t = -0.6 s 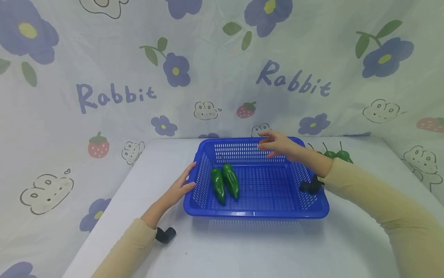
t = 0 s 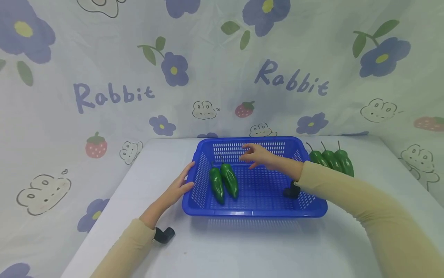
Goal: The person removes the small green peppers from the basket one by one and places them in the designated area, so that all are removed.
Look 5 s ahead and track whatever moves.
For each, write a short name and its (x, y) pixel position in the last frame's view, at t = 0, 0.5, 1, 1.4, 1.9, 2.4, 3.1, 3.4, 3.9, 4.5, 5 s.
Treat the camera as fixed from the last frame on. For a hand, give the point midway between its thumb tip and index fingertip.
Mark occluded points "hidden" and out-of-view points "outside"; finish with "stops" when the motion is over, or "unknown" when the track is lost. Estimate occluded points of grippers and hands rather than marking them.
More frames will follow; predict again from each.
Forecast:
small green pepper: (230, 180) (230, 180) (230, 180) (230, 180) (231, 180) (234, 180) (245, 174) (254, 168) (268, 160) (290, 155) (314, 151)
right hand: (234, 154) (225, 164) (221, 170) (220, 172) (221, 172) (224, 172) (236, 164) (245, 158) (260, 149) (283, 143) (307, 136)

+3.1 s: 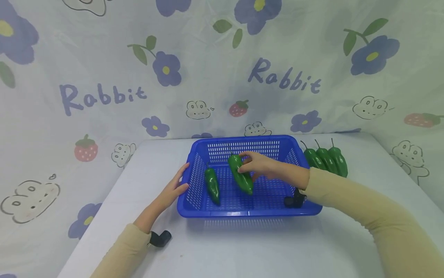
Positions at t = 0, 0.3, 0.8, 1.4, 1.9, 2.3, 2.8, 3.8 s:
small green pepper: (240, 174) (249, 168) (263, 159) (285, 154) (308, 149) (322, 146) (341, 145) (354, 154)
right hand: (231, 164) (240, 158) (255, 148) (278, 141) (301, 135) (318, 132) (340, 134) (353, 145)

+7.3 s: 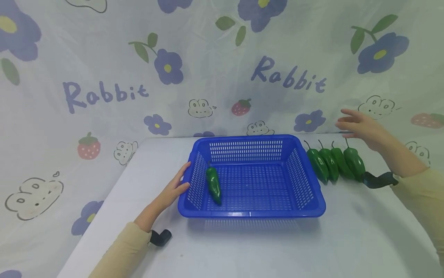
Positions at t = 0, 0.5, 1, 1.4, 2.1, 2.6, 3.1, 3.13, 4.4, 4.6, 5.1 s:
right hand: (334, 116) (302, 111) (267, 117) (242, 130) (220, 157) (212, 169) (207, 174) (207, 174) (200, 182) (200, 181) (209, 174)

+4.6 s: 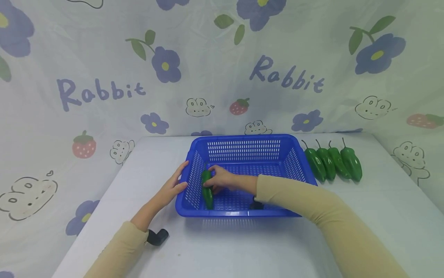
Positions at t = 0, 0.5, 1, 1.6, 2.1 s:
small green pepper: (207, 188) (216, 184) (226, 177) (237, 171) (258, 159)
right hand: (198, 180) (207, 173) (216, 166) (229, 157) (252, 145)

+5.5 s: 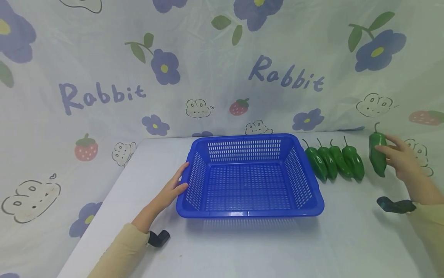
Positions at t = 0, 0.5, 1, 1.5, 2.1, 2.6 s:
small green pepper: (377, 153) (373, 157) (369, 161) (369, 163) (369, 163) hidden
right hand: (377, 138) (372, 144) (368, 149) stops

